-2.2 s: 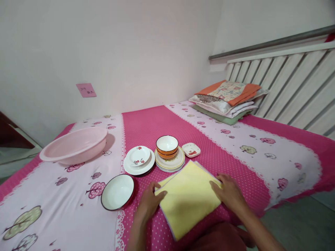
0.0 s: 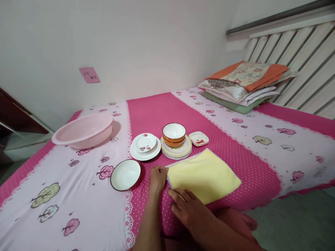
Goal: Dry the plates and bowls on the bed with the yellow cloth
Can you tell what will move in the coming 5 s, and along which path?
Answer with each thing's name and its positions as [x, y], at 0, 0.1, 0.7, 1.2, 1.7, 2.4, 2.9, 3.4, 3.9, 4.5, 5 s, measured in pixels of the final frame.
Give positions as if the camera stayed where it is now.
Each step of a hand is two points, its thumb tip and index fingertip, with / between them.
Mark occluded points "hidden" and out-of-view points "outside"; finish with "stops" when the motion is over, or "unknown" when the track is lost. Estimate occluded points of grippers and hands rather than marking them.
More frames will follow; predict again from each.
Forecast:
yellow cloth: [203, 177] [203, 177] [199, 185] [195, 192] [195, 189] [192, 191] [192, 188] [181, 193] [181, 192] [181, 192] [180, 189]
left hand: [167, 165]/[166, 171] [167, 165]/[166, 171] [164, 172]/[161, 177] [165, 168]/[166, 166] [186, 181]/[180, 169] [171, 174]/[165, 166] [159, 172]/[158, 166] [147, 173]/[151, 169] [146, 173]/[151, 170] [153, 173]/[153, 169] [121, 189]/[120, 189]
right hand: [179, 213]/[170, 203] [179, 213]/[172, 204] [169, 239]/[172, 231] [186, 184]/[180, 170] [197, 166]/[200, 156] [198, 164]/[201, 155] [220, 174]/[218, 174] [175, 207]/[168, 189] [171, 211]/[163, 193] [167, 214]/[159, 192] [168, 214]/[159, 192]

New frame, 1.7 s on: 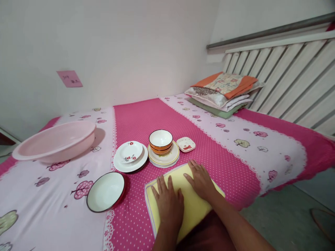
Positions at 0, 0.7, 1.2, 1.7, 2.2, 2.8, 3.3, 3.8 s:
yellow cloth: [185, 198] [181, 201] [181, 198] [169, 206] [169, 205] [169, 203] [168, 201] [168, 201]
left hand: [174, 190]/[169, 178] [159, 184]/[153, 175] [146, 184]/[145, 177] [133, 186]/[138, 180] [132, 186]/[138, 181] [138, 186]/[139, 181] [101, 208]/[100, 208] unknown
right hand: [186, 173]/[188, 162] [187, 171]/[189, 161] [207, 180]/[206, 180] [162, 224]/[155, 203] [157, 229]/[149, 209] [155, 232]/[146, 207] stops

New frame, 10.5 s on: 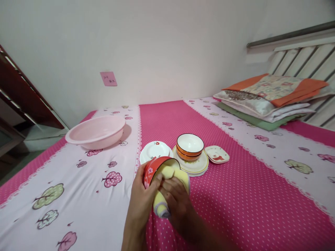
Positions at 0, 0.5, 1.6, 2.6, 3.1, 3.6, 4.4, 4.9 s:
yellow cloth: [170, 185] [171, 184] [168, 185] [167, 182] [167, 182] [169, 182] [163, 186] [204, 156]
red bowl with white inside: [160, 174] [160, 172] [159, 172] [159, 171] [161, 169] [163, 171] [155, 172] [169, 181]
left hand: [161, 171]/[154, 162] [161, 168]/[155, 162] [158, 169]/[151, 160] [154, 166]/[151, 160] [155, 164]/[154, 161] [158, 165]/[157, 159] [149, 166]/[148, 164] [168, 171]/[163, 164]
right hand: [167, 198]/[155, 186] [165, 195]/[156, 183] [163, 195]/[153, 183] [163, 197]/[152, 182] [163, 197]/[156, 179] [164, 199]/[156, 181] [164, 203]/[152, 192] [196, 168]/[201, 151]

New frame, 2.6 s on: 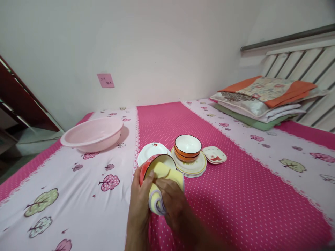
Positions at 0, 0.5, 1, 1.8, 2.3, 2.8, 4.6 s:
yellow cloth: [165, 185] [166, 184] [167, 185] [162, 188] [201, 157] [179, 176] [193, 174]
red bowl with white inside: [158, 174] [159, 172] [161, 173] [153, 174] [167, 183] [167, 180] [174, 180]
left hand: [152, 168]/[150, 163] [154, 166]/[153, 163] [156, 167]/[155, 162] [147, 168]/[146, 167] [166, 173]/[162, 166] [177, 185]/[170, 168] [182, 182]/[168, 159]
right hand: [162, 200]/[150, 185] [161, 200]/[154, 182] [163, 202]/[154, 184] [163, 206]/[150, 195] [194, 169]/[198, 152] [178, 189]/[175, 162] [185, 173]/[186, 156]

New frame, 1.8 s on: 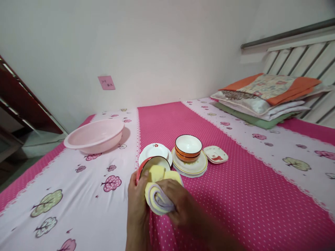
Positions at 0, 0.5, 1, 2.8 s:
yellow cloth: [162, 188] [200, 157] [179, 176] [192, 174]
red bowl with white inside: [153, 174] [167, 183] [167, 180] [174, 180]
left hand: [147, 168]/[147, 167] [166, 173]/[162, 166] [177, 185]/[170, 168] [182, 182]/[168, 159]
right hand: [163, 206]/[150, 195] [193, 169]/[197, 152] [178, 188]/[174, 162] [185, 173]/[185, 156]

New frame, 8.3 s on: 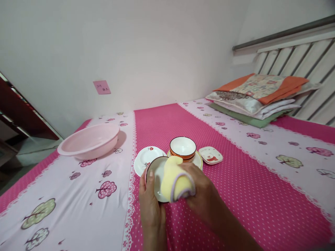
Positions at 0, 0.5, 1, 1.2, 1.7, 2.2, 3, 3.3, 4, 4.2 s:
yellow cloth: [176, 180] [184, 175] [171, 205] [163, 216] [184, 174] [180, 178] [185, 173] [177, 192] [190, 181] [183, 191]
red bowl with white inside: [160, 179] [171, 177] [170, 178] [160, 184] [144, 182] [159, 178] [173, 177] [171, 179] [167, 185] [170, 187]
left hand: [153, 168]/[150, 164] [165, 171]/[160, 164] [159, 169]/[159, 165] [157, 174]/[154, 168] [133, 169]/[132, 167] [147, 169]/[147, 163] [167, 170]/[162, 163] unknown
right hand: [181, 188]/[174, 175] [171, 178]/[172, 166] [169, 202]/[167, 204] [158, 205]/[157, 210] [180, 181]/[179, 166] [180, 187]/[176, 174] [176, 182]/[174, 171] [172, 193]/[169, 188] [191, 180]/[185, 171] [186, 186]/[180, 180]

